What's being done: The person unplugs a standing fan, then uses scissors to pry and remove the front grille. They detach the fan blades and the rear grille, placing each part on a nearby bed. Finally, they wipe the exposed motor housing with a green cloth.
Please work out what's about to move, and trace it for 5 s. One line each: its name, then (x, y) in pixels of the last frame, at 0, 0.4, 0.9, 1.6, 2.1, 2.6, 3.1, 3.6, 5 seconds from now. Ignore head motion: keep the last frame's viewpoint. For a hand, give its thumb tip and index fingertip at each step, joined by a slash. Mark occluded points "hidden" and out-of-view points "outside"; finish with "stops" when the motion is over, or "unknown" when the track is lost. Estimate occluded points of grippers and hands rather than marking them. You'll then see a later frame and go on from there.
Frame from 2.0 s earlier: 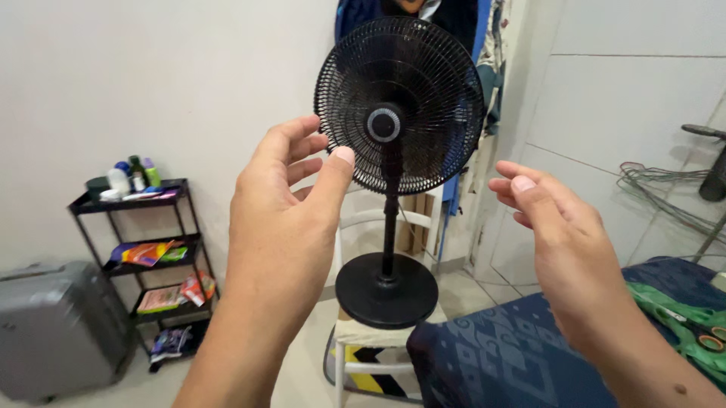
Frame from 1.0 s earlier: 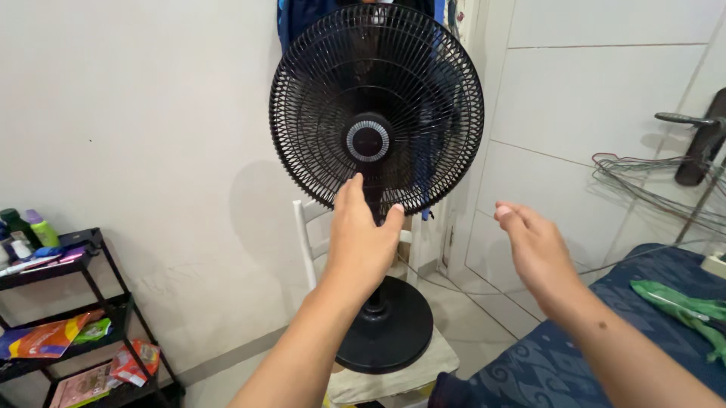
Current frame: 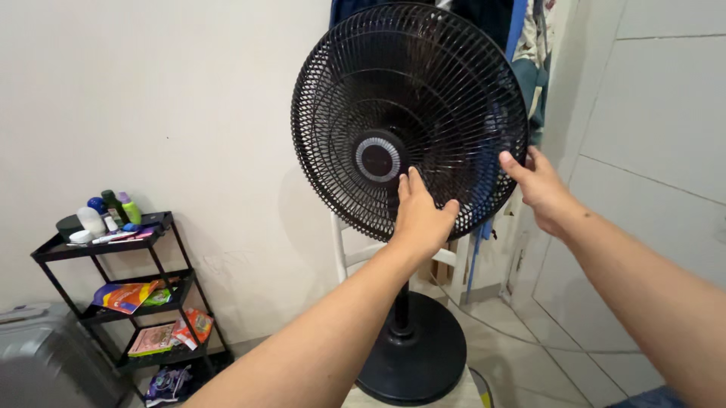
black standing fan: (403, 159) (402, 156) (395, 155) (390, 156) (387, 149) (391, 154) (390, 162) (396, 156) (385, 162)
left hand: (455, 203)/(405, 168) (465, 210)/(413, 164) (447, 193)/(379, 156) (404, 185)/(337, 148) (398, 182)/(335, 138) (401, 177)/(337, 139) (398, 179)/(337, 142) (407, 178)/(343, 139) (503, 212)/(472, 165)
right hand: (503, 155)/(515, 150) (479, 168)/(492, 157) (440, 188)/(456, 170) (401, 189)/(403, 168) (446, 202)/(436, 200) (422, 198)/(423, 203) (421, 206)/(425, 204) (431, 202)/(434, 197) (580, 256)/(579, 250)

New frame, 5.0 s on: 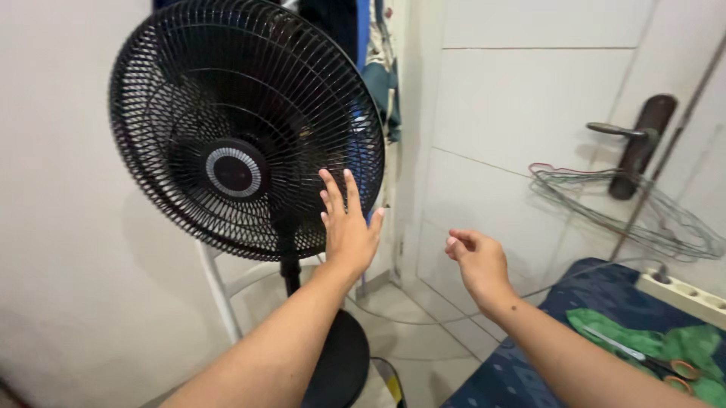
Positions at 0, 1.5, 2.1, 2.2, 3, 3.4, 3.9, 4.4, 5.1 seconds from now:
black standing fan: (255, 176) (263, 160) (306, 184) stops
cream power strip: (684, 297) (684, 297) (684, 297) (684, 297) (684, 297) (684, 297) (684, 302) (691, 331) (696, 340)
gray fan plug with cord: (661, 275) (661, 275) (661, 275) (661, 275) (661, 275) (658, 265) (659, 276) (658, 307) (663, 312)
left hand: (382, 211)/(346, 170) (423, 251)/(396, 199) (545, 285)/(528, 263) (562, 285)/(544, 268) (624, 268)/(607, 257) (631, 262)/(617, 254) (647, 265)/(642, 268) (649, 292)/(647, 305) (660, 290)/(639, 313)
right hand: (451, 239)/(449, 233) (437, 190)/(442, 184) (596, 259)/(597, 255) (624, 272)/(624, 269) (712, 312)/(709, 313) (702, 315)/(701, 316) (661, 293)/(677, 293) (652, 315)/(666, 314) (653, 313)/(669, 311)

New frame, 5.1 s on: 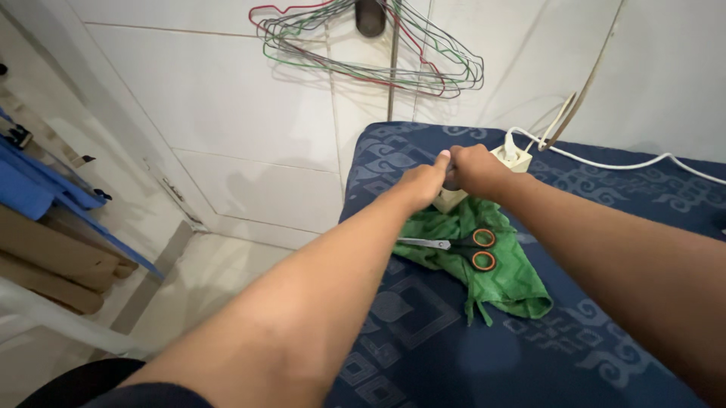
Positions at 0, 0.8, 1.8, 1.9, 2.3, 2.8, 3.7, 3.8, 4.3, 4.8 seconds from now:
scissors with black and orange handles: (454, 246) (454, 246) (454, 246) (454, 246) (454, 246) (455, 241) (285, 364) outside hidden hidden
cream power strip: (485, 177) (480, 167) stops
gray fan plug with cord: (451, 176) (452, 184) (433, 288) (430, 295) (404, 382) (429, 365) (429, 365) (429, 365) hidden hidden
left hand: (443, 151)/(435, 179) (428, 172)/(424, 201) (286, 279)/(294, 292) (276, 302)/(284, 307) (269, 369)/(267, 348) (304, 364)/(298, 345) (222, 353)/(239, 340) (122, 386)/(168, 377) unknown
right hand: (445, 176)/(458, 165) (454, 188)/(463, 176) (457, 290)/(454, 255) (455, 288)/(453, 256) (475, 258)/(478, 238) (467, 255)/(463, 222) (322, 358)/(300, 318) outside/(236, 365) unknown

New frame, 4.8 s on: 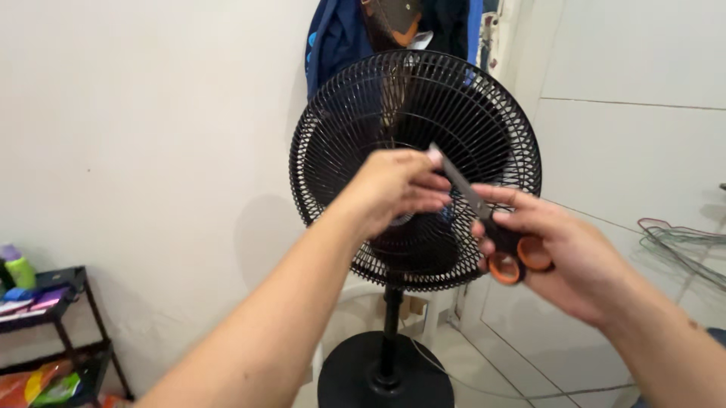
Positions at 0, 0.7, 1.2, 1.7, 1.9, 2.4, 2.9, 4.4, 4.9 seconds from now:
black standing fan: (411, 198) (427, 199) (426, 193) (424, 193) (422, 193) stops
scissors with black and orange handles: (485, 218) (478, 114) (473, 53) (447, 53) (444, 55) (459, 43) (472, 43) (474, 56) (454, 50)
left hand: (433, 156)/(439, 171) (441, 77)/(432, 42) (446, 93)/(429, 48) (444, 64)/(425, 40) (446, 69)/(422, 39) (437, 70)/(413, 45) (431, 73)/(411, 48) (433, 74)/(417, 49) (437, 73)/(405, 41)
right hand: (503, 217)/(475, 195) (490, 92)/(475, 74) (477, 60)/(475, 52) (468, 71)/(469, 63) (464, 75)/(469, 64) (472, 43)/(461, 41) (476, 45)/(462, 43) (494, 71)/(482, 58) (484, 62)/(459, 55)

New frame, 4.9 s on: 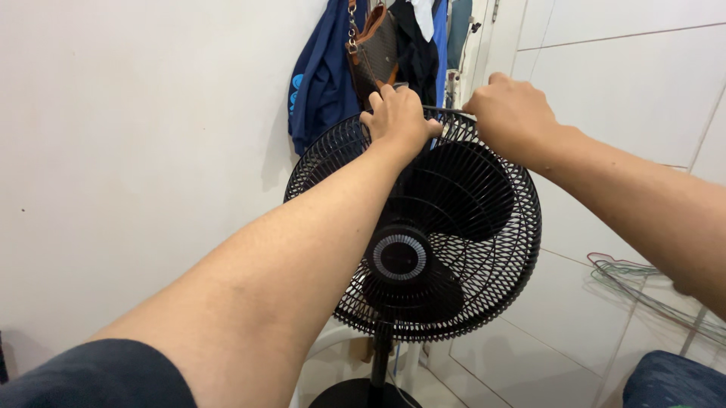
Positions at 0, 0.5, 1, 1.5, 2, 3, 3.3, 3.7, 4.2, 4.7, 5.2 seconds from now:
scissors with black and orange handles: (458, 111) (432, 109) (444, 103) (453, 95) (462, 88) (498, 120) (503, 127) (515, 135) (535, 147) (551, 165) (569, 176)
left hand: (439, 130)/(406, 98) (436, 131)/(405, 103) (432, 131)/(405, 102) (431, 120)/(405, 100) (429, 128)/(404, 101) (423, 134)/(415, 108) (430, 127)/(414, 109) (467, 130)/(452, 117) (505, 149)/(480, 109) (507, 150)/(495, 137) (503, 149)/(498, 143)
right hand: (488, 124)/(462, 115) (461, 130)/(462, 122) (469, 96)/(458, 100) (438, 122)/(445, 109) (478, 89)/(460, 88) (526, 128)/(500, 118) (524, 130)/(501, 126) (528, 137)/(506, 139) (553, 155)/(528, 150) (578, 170)/(550, 168) (570, 182)/(551, 185)

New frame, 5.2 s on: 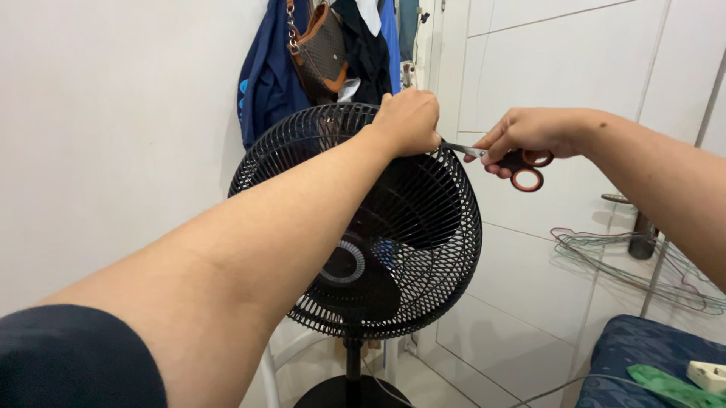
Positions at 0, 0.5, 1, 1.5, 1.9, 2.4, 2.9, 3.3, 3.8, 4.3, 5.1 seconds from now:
black standing fan: (354, 240) (355, 238) (353, 242) (349, 240) (348, 242) (346, 240) (347, 243) (346, 244) (344, 242) (338, 232) (335, 226)
scissors with black and orange handles: (490, 158) (512, 197) (514, 240) (502, 258) (499, 262) (485, 283) (483, 300) (482, 274) (459, 196) (387, 103) (320, 88)
left hand: (431, 136)/(426, 131) (447, 149)/(429, 142) (455, 160)/(450, 147) (465, 199)/(457, 177) (459, 237)/(455, 218) (455, 242)/(446, 212) (453, 239)/(445, 213) (458, 229)/(447, 208) (427, 175)/(420, 152) (293, 160)/(254, 134) (223, 204)/(188, 205)
right hand: (490, 163)/(476, 167) (504, 202)/(489, 201) (516, 246)/(498, 235) (493, 251)/(475, 251) (491, 258)/(474, 254) (485, 287)/(482, 294) (474, 292)/(457, 293) (469, 281)/(472, 278) (428, 200)/(438, 192) (373, 138)/(392, 127) (312, 125)/(353, 102)

